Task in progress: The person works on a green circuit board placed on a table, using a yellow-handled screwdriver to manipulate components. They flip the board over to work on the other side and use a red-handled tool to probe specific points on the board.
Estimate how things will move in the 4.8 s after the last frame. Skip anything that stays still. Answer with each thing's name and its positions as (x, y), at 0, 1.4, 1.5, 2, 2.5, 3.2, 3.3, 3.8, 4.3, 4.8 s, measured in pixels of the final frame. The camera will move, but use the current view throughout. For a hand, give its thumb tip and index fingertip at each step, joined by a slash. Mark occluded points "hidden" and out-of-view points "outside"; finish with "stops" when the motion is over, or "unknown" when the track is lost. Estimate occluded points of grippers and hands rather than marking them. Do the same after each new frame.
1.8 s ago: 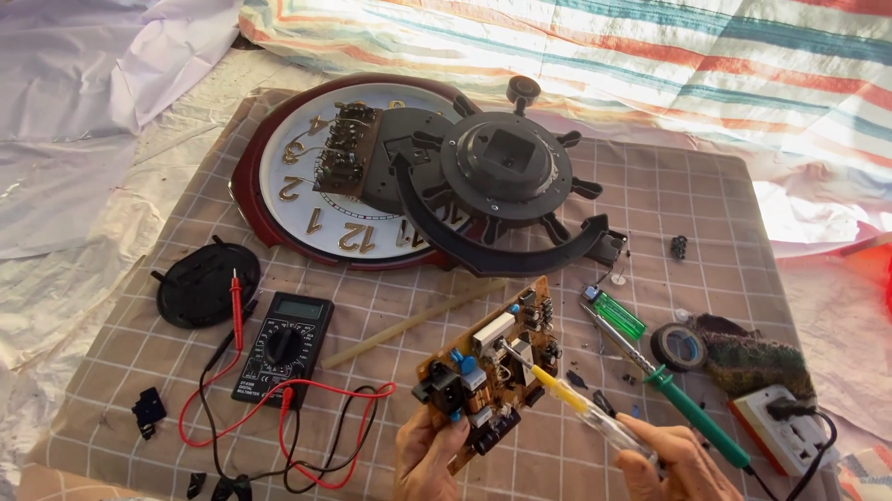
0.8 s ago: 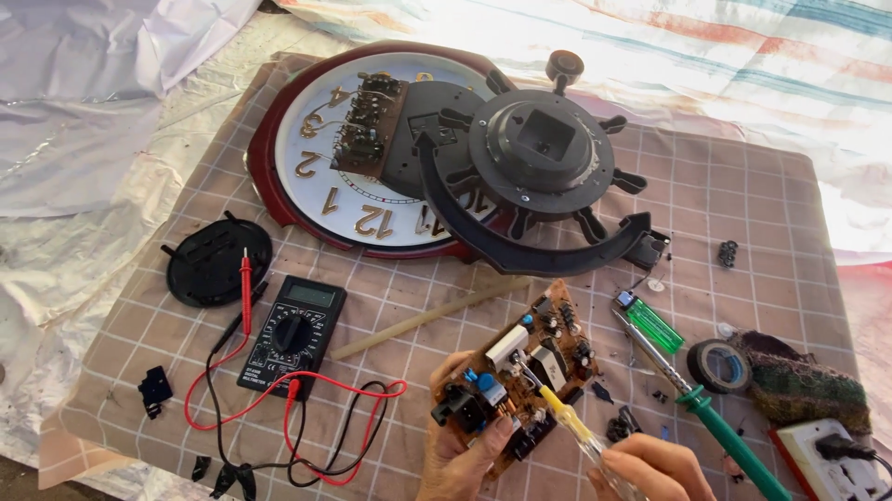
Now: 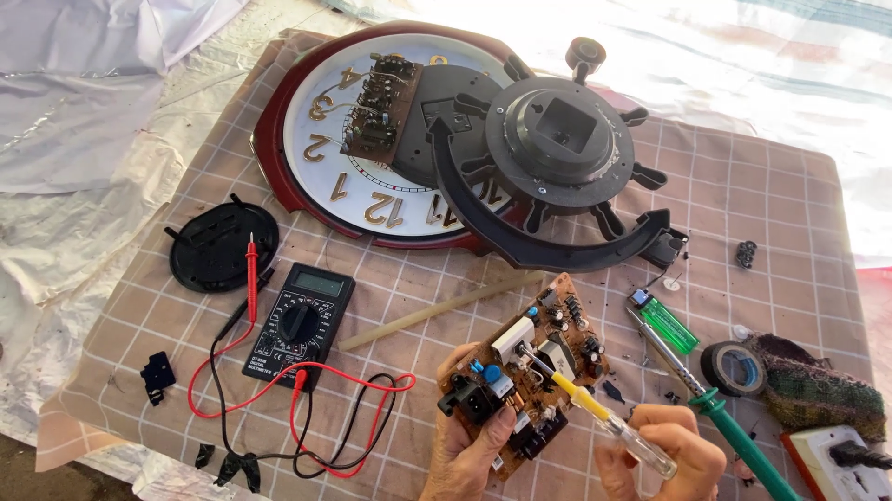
right hand: (605, 449)/(644, 435) (602, 443)/(616, 447) (616, 435)/(648, 435) (598, 450)/(647, 429) (617, 434)/(652, 434) (621, 436)/(632, 433) (604, 450)/(646, 410) (617, 437)/(636, 430) (614, 444)/(638, 403) (611, 439)/(649, 434)

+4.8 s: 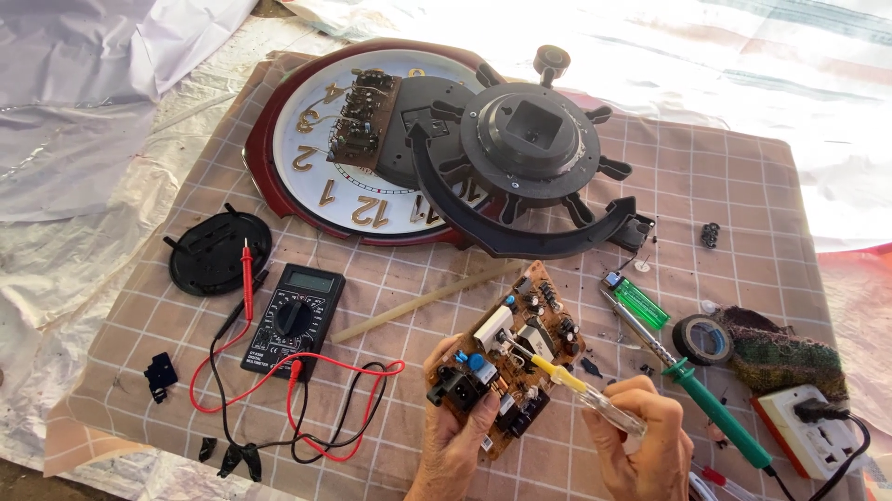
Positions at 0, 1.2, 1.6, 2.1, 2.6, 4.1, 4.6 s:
yellow and clear screwdriver: (577, 387) (579, 390) (578, 388) (577, 391) (582, 392) (557, 427) (593, 391)
right hand: (589, 411)/(623, 404) (572, 425)/(612, 377) (584, 415)/(611, 375) (580, 408)/(607, 400) (589, 409)/(608, 398) (580, 436)/(589, 423) (612, 408)/(634, 403)

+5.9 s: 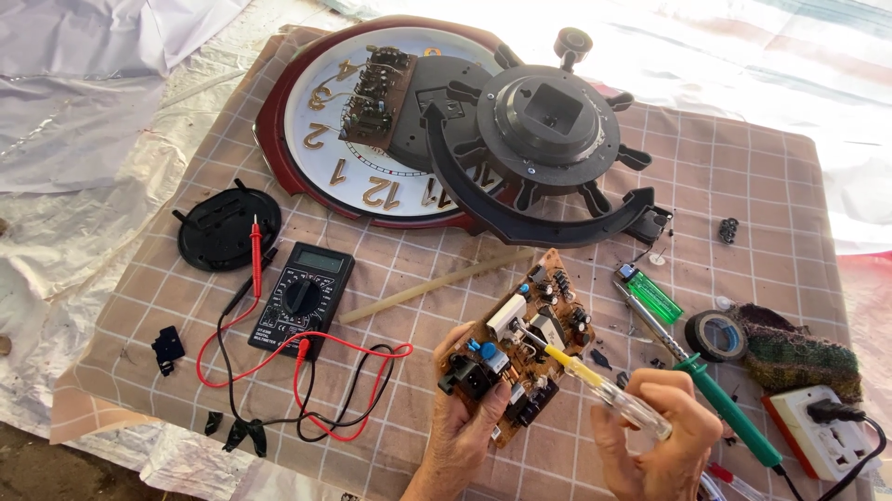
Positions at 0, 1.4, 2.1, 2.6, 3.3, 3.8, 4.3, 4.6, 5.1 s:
green and brown circuit board: (519, 347) (521, 355) (519, 355) (518, 351) (509, 322) (520, 365) (532, 370) stops
yellow and clear screwdriver: (595, 380) (592, 381) (590, 386) (607, 401) (715, 352) (709, 353) (641, 353) (589, 384) (579, 384)
left hand: (509, 390)/(477, 326) (508, 392)/(475, 330) (507, 395)/(474, 331) (504, 390)/(470, 323) (489, 387)/(477, 336) (543, 441)/(571, 406) (504, 355)/(498, 328) (497, 350)/(491, 355) (500, 351)/(500, 353)
right hand: (607, 401)/(660, 395) (591, 414)/(645, 384) (596, 410)/(626, 401) (677, 397)/(662, 405) (821, 396)/(770, 379) (800, 384)/(755, 370) (684, 376)/(658, 353) (634, 407)/(613, 386) (608, 407)/(595, 385)

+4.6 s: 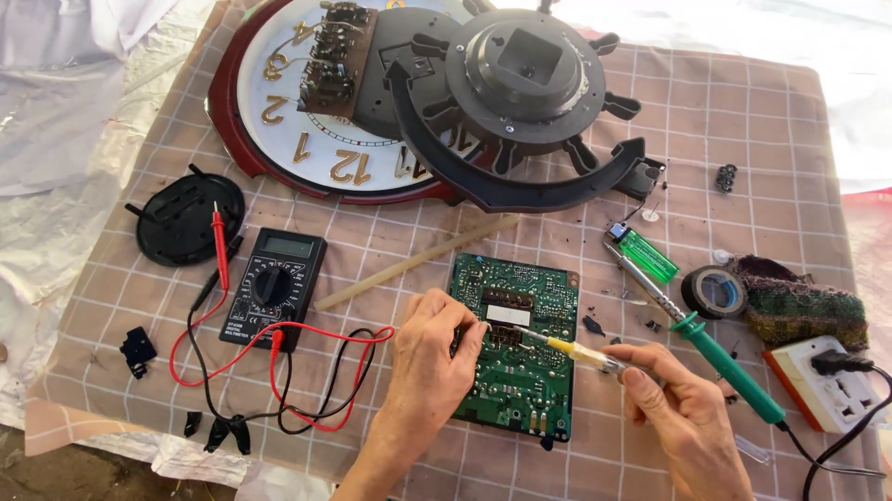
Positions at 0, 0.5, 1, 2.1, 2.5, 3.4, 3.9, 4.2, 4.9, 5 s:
yellow and clear screwdriver: (581, 355) (570, 356) (566, 355) (564, 357) (563, 359) (573, 352) (590, 346) (581, 350) (603, 351) (602, 351)
right hand: (628, 376)/(607, 355) (601, 378)/(588, 355) (597, 378)/(590, 345) (591, 374)/(592, 350) (593, 376)/(593, 358) (601, 367)/(604, 350) (619, 358)/(624, 352) (609, 364)/(616, 354) (630, 361)/(647, 340) (629, 365)/(661, 340)

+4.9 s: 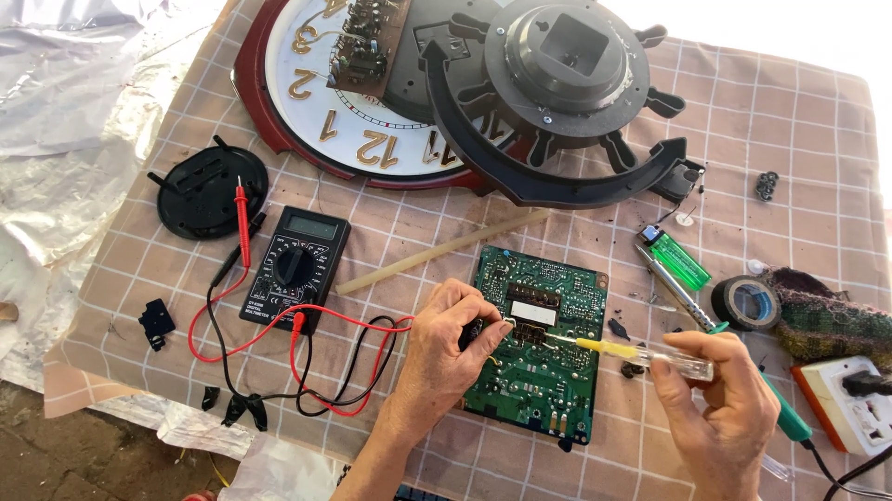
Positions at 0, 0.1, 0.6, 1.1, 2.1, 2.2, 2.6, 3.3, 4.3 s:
yellow and clear screwdriver: (627, 354) (627, 353) (631, 358) (627, 358) (606, 358) (604, 357) (600, 359) (635, 348) (646, 338)
right hand: (655, 365)/(675, 344) (655, 369)/(691, 345) (660, 370)/(681, 353) (650, 375)/(674, 350) (647, 381)/(660, 355) (644, 382)/(657, 359) (636, 384)/(650, 361) (679, 369)/(683, 350) (686, 351)/(694, 336)

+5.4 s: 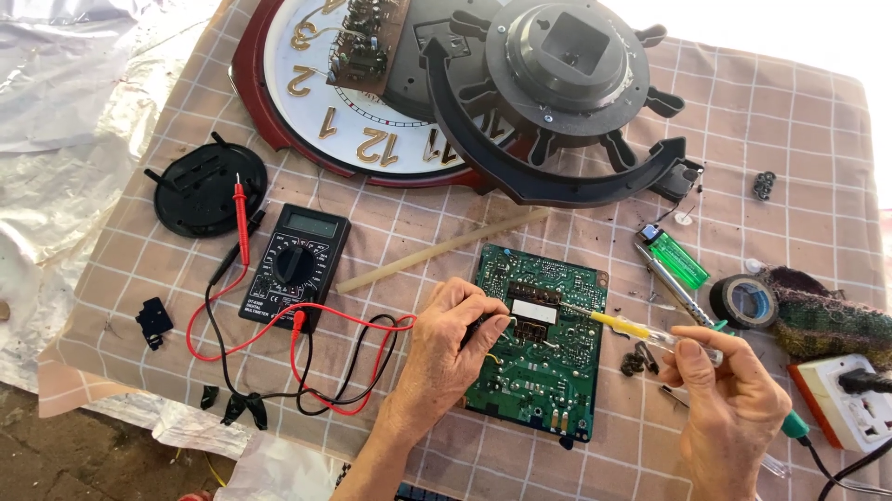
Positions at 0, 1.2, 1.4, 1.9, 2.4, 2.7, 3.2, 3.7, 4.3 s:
yellow and clear screwdriver: (641, 331) (640, 337) (639, 335) (639, 333) (611, 330) (650, 332) (640, 334) (637, 337) (633, 347)
right hand: (682, 348)/(687, 332) (676, 350)/(688, 339) (674, 348)/(683, 341) (671, 352)/(686, 337) (639, 357)/(653, 335) (683, 351)/(695, 334) (674, 354)/(684, 333) (662, 357)/(676, 338) (670, 367)/(677, 341)

